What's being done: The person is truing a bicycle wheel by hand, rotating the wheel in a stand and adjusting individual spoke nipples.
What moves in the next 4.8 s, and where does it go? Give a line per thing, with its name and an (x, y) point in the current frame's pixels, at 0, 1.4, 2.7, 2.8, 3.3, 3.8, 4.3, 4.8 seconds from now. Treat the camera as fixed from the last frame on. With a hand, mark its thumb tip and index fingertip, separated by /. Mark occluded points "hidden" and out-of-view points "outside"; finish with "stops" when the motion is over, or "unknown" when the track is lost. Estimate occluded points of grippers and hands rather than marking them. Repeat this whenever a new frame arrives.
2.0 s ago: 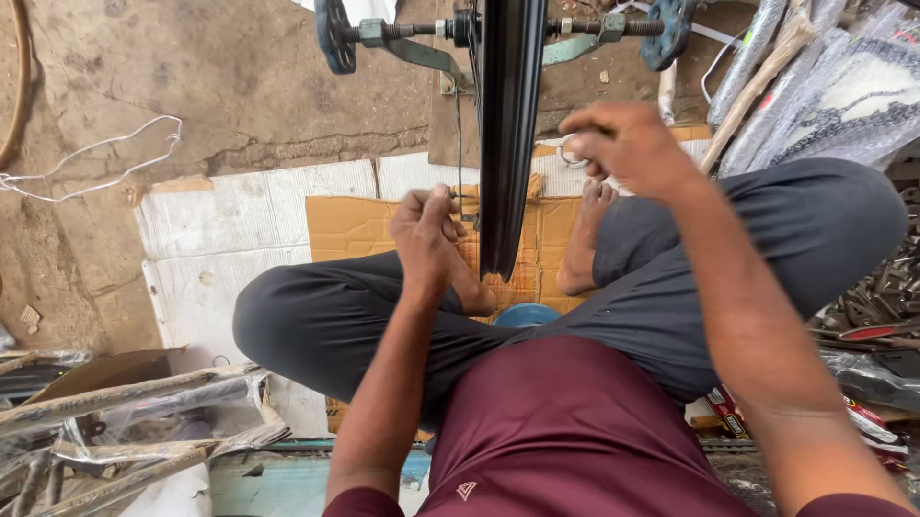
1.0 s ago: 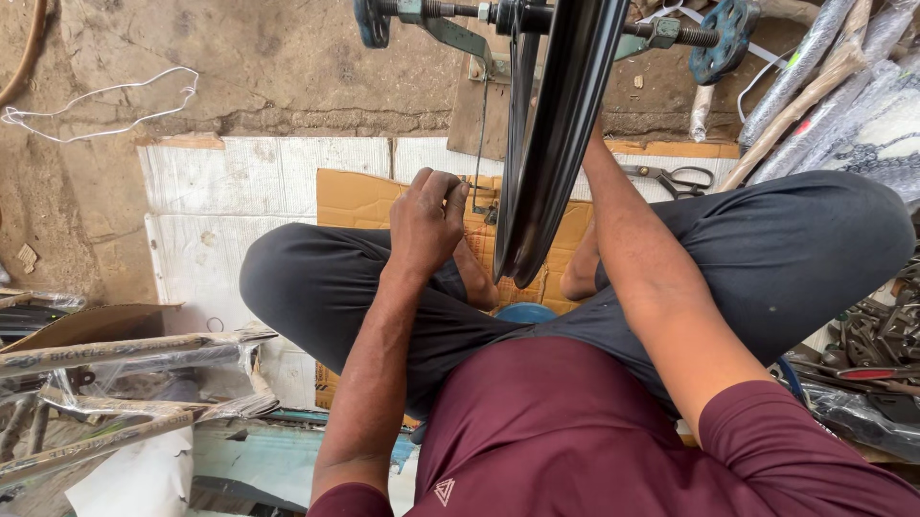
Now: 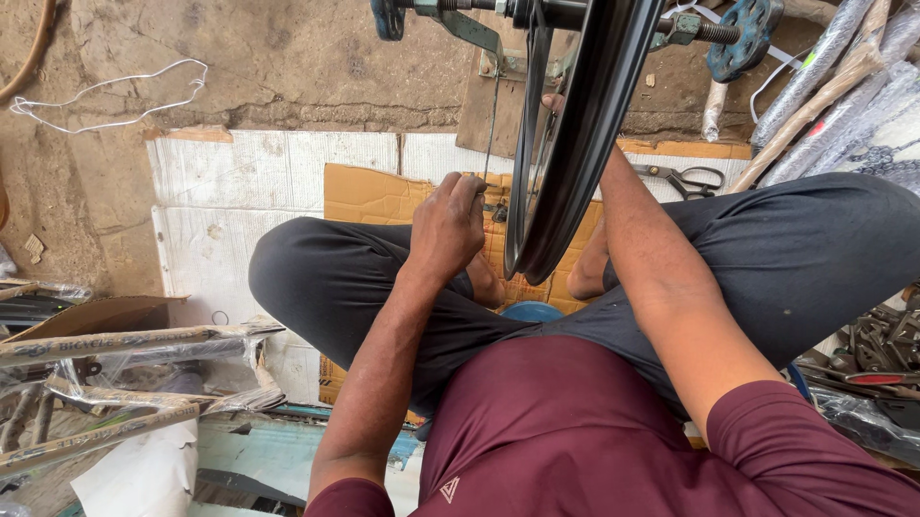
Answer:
left hand: (482, 196)/(480, 188) (499, 253)/(501, 221) (500, 253)/(502, 225) (500, 252)/(502, 224) (502, 247)/(502, 226) (491, 286)/(477, 253) (527, 264)/(518, 252) (513, 264)/(517, 241)
right hand: (540, 95)/(566, 89) (540, 99)/(558, 92) (539, 99)/(548, 103) (540, 98)/(548, 103) (538, 97)/(550, 92) (577, 64)/(563, 71) (587, 63)/(568, 71) (593, 52)/(576, 66)

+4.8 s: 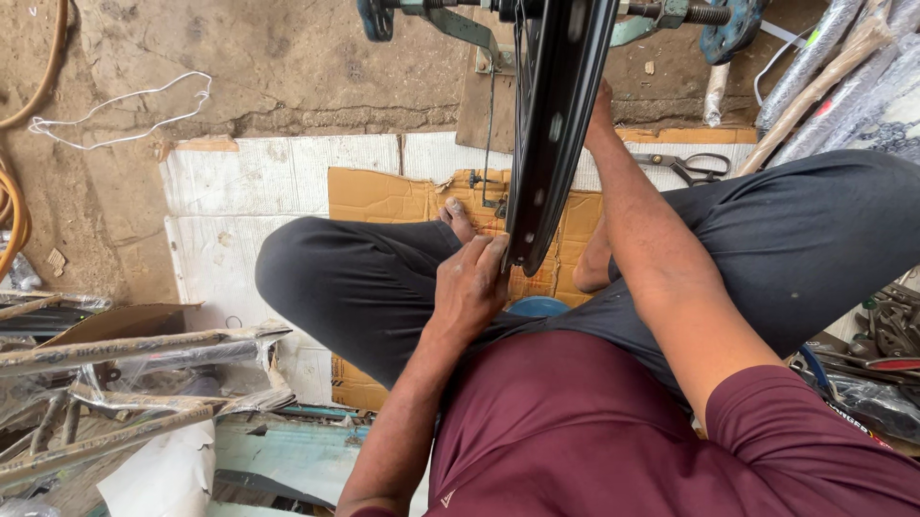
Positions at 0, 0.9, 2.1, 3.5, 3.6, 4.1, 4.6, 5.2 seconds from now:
black spoked bicycle wheel: (556, 101) (561, 91) outside outside outside outside outside outside
left hand: (506, 257)/(508, 235) (540, 248)/(533, 233) outside outside outside outside outside outside
right hand: (582, 49)/(566, 64) (607, 133)/(600, 116) (611, 20)/outside outside outside outside outside (636, 6)/outside

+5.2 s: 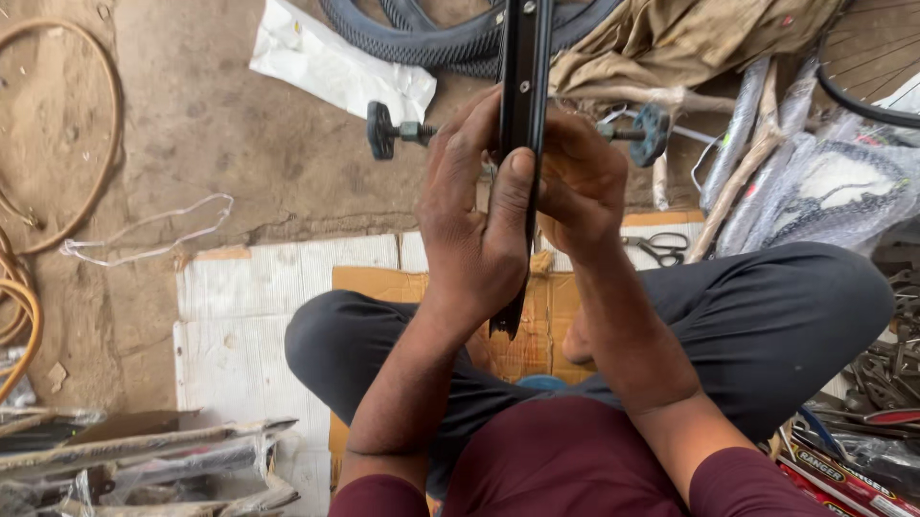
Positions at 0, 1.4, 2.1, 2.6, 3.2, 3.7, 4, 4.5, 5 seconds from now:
black spoked bicycle wheel: (522, 122) (516, 124) (514, 104) (509, 105) (510, 108) (518, 123) (522, 133) (538, 132) (527, 143)
left hand: (521, 157)/(502, 102) (559, 199)/(529, 129) (559, 171)/(480, 84) (553, 165)/(481, 65) (547, 179)/(484, 79) (552, 177)/(487, 85) (561, 186)/(489, 86) (585, 179)/(501, 82) (535, 157)/(509, 98)
right hand: (534, 177)/(520, 120) (528, 128)/(535, 107) (529, 133)/(530, 99) (536, 105)/(527, 57) (540, 72)/(504, 68) (540, 74)/(532, 58) (563, 129)/(565, 97) (573, 61)/(559, 65) (597, 106)/(581, 82)

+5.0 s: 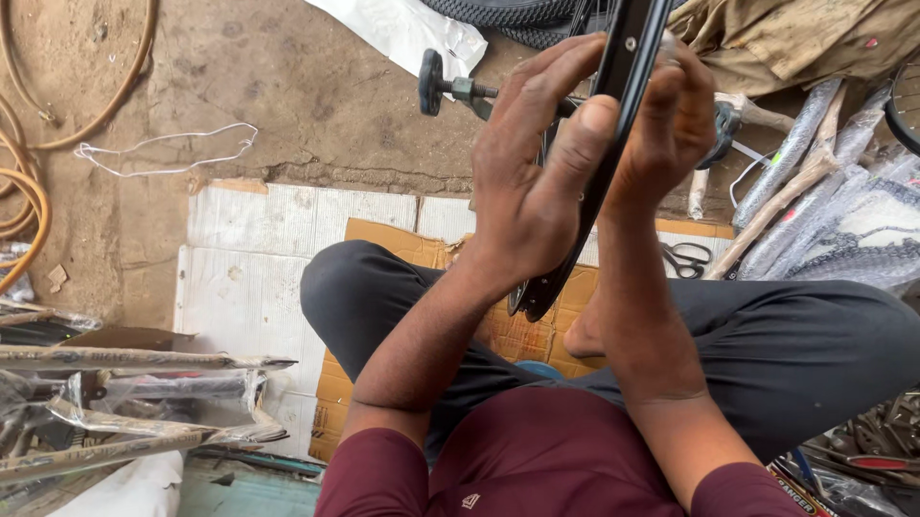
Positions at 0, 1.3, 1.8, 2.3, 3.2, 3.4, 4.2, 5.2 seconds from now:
black spoked bicycle wheel: (607, 108) (616, 64) (614, 82) (584, 159) (580, 173) stops
round metal spoke wrench: hidden hidden (636, 97) (770, 147) (709, 179) (703, 180) (629, 213) hidden
left hand: (613, 124)/(598, 55) (608, 102)/(586, 2) outside (610, 164)/(602, 111) (539, 160)/(519, 157) (540, 156)/(518, 150) (534, 156)/(513, 143) (529, 152)/(513, 140)
right hand: (675, 87)/(661, 59) (603, 126)/(568, 133) (669, 115)/(637, 107) (818, 130)/(783, 156) (736, 172)/(727, 161) (719, 172)/(720, 157) (632, 215)/(629, 197) (582, 304)/(583, 299)

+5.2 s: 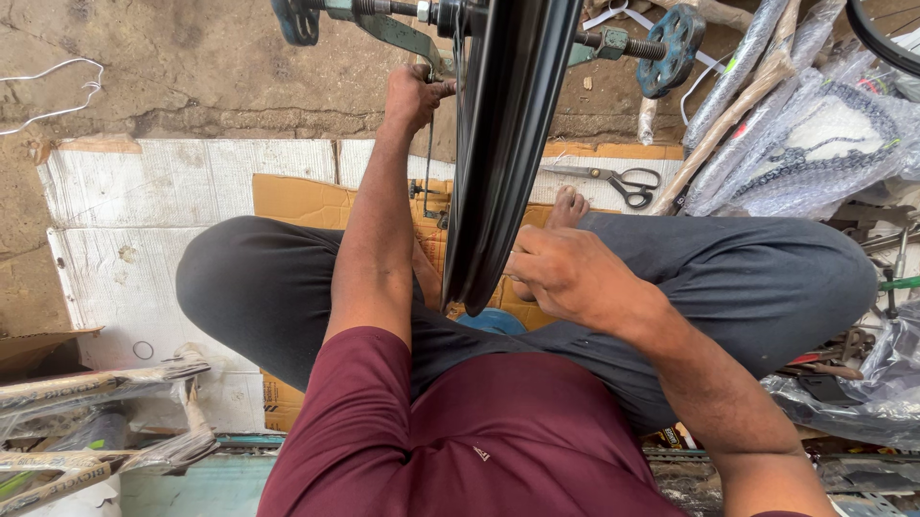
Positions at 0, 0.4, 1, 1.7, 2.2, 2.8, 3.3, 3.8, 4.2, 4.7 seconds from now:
black spoked bicycle wheel: (510, 122) (513, 123) (511, 125) (512, 126) (506, 131) (501, 127) (486, 138) (441, 156) (508, 170) (520, 54)
round metal spoke wrench: hidden hidden hidden hidden hidden (501, 278) (544, 235) (583, 195) (520, 190) outside
left hand: (455, 83)/(436, 67) (460, 83)/(439, 69) (459, 85)/(444, 77) (452, 80)/(444, 72) (455, 83)/(439, 72) (445, 83)/(434, 63) (450, 79)/(443, 77) (449, 176)/(460, 184) (493, 288)/(490, 231) (533, 146)/(529, 52)
right hand: (522, 278)/(522, 275) (525, 285)/(503, 280) (515, 282)/(484, 280) (478, 296)/(493, 282) (469, 291)/(488, 290) (463, 340)/(490, 303) (463, 309)/(463, 302) (583, 201)/(588, 174) (521, 208)/(541, 192) outside/(598, 9)

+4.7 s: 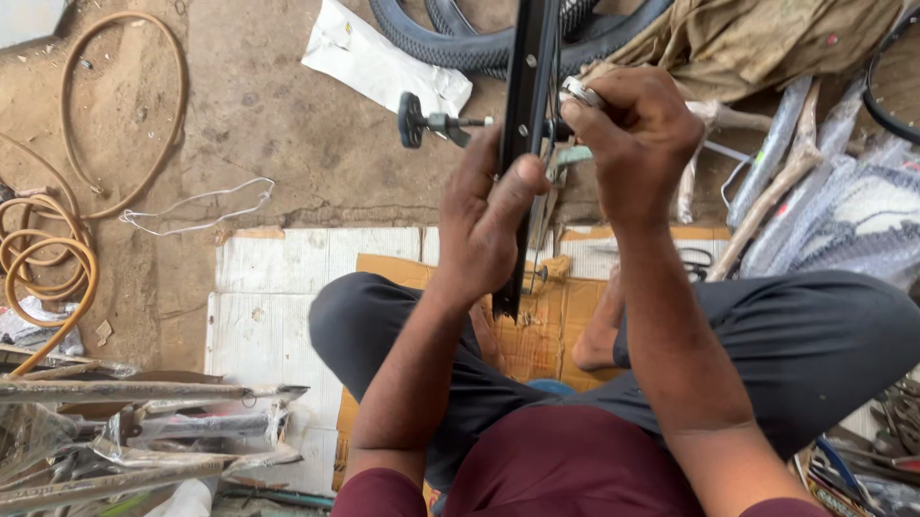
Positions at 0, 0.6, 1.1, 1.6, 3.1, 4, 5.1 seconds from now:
black spoked bicycle wheel: (528, 122) (521, 90) (523, 59) (515, 70) (531, 82) (525, 68) (522, 67)
left hand: (534, 163)/(537, 125) (570, 184)/(488, 83) (574, 182)/(493, 75) (568, 159)/(500, 48) (570, 147)/(516, 57) (519, 140)/(514, 128) (523, 135)/(508, 84)
right hand: (575, 101)/(585, 105) (536, 120)/(522, 93) (539, 114)/(548, 77) (523, 133)/(525, 111) (563, 158)/(534, 86) outside (514, 130)/(530, 105)

